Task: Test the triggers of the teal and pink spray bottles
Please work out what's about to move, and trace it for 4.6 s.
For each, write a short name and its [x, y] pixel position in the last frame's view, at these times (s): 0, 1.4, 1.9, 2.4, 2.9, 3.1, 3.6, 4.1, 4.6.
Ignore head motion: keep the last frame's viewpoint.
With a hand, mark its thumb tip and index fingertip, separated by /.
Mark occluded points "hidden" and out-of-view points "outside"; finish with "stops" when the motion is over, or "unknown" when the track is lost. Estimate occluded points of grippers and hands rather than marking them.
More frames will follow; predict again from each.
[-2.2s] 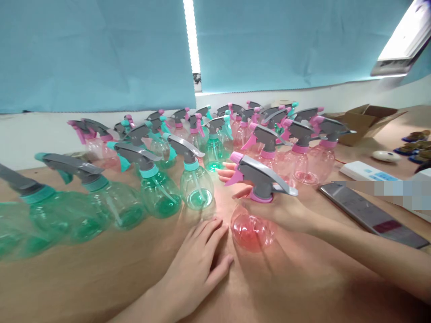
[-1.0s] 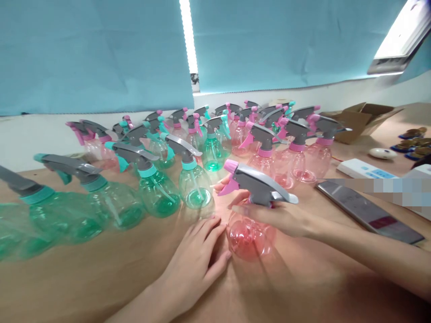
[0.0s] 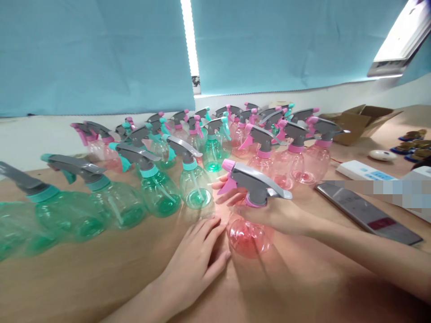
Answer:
pink spray bottle with grey head: [252, 215] [253, 216] [252, 210] [251, 210] [250, 207] [251, 204] [254, 194] stops
right hand: [234, 212]/[213, 187] [243, 209]/[247, 205] [229, 205]/[215, 168] [232, 205]/[216, 167] [232, 198]/[219, 172] [233, 196]/[219, 169] [239, 188]/[229, 163] [239, 188]/[229, 162] [243, 190]/[236, 185]

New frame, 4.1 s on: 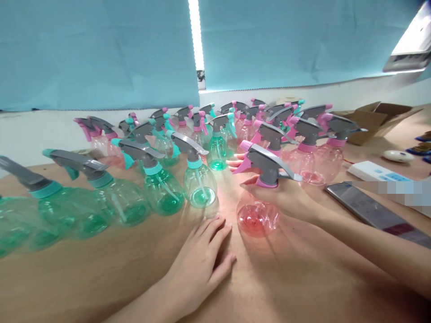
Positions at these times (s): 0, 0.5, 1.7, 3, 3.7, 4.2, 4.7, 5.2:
pink spray bottle with grey head: [263, 195] [263, 195] [264, 196] [259, 200] [234, 174] [231, 169] [233, 171] [234, 167]
right hand: [247, 188]/[236, 160] [250, 189]/[243, 184] [244, 188]/[235, 159] [259, 226]/[268, 187] [233, 188]/[242, 163] [232, 182]/[241, 159] [233, 184]/[244, 161] [283, 179]/[290, 166]

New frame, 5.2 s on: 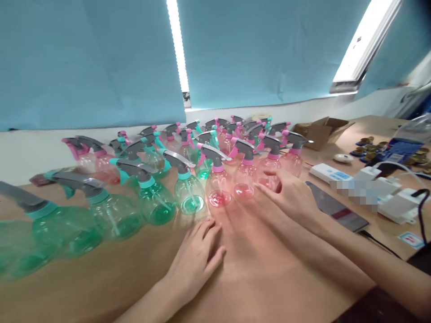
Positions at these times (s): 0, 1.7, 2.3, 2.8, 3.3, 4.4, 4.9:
pink spray bottle with grey head: [246, 171] [246, 240] [227, 231] [226, 216] [230, 217] stops
right hand: [258, 184]/[263, 173] [228, 244]/[215, 204] [220, 223]/[196, 203] [224, 210]/[230, 205] [231, 213]/[240, 210] [222, 211]/[222, 212] [220, 210]/[223, 208]

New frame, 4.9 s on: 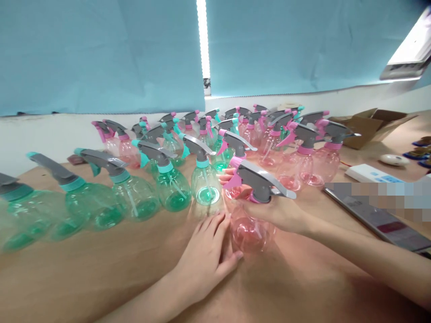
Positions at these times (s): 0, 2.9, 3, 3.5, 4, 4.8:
pink spray bottle with grey head: [256, 210] hidden [271, 200] [269, 200] [267, 207] [267, 208]

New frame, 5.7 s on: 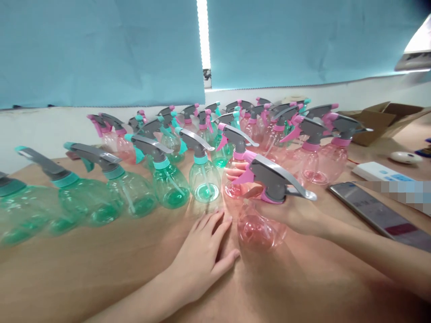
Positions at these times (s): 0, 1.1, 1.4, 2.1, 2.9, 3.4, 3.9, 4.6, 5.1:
right hand: [250, 198]/[240, 191] [253, 199]/[247, 200] [253, 200]/[250, 199] [262, 204]/[259, 201] [256, 198]/[247, 191] [258, 198]/[248, 191] [256, 199]/[257, 200] [256, 198]/[253, 194] [258, 198]/[251, 190]

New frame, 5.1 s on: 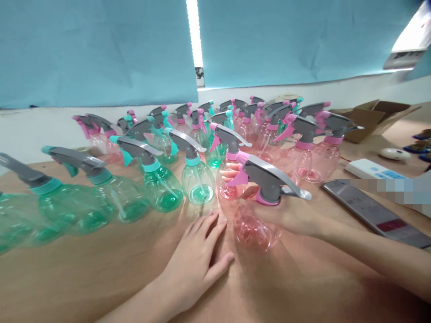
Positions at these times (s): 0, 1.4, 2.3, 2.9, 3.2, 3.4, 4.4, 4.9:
right hand: [251, 201]/[244, 193] [255, 203]/[266, 201] [249, 199]/[253, 197] [249, 200]/[242, 197] stops

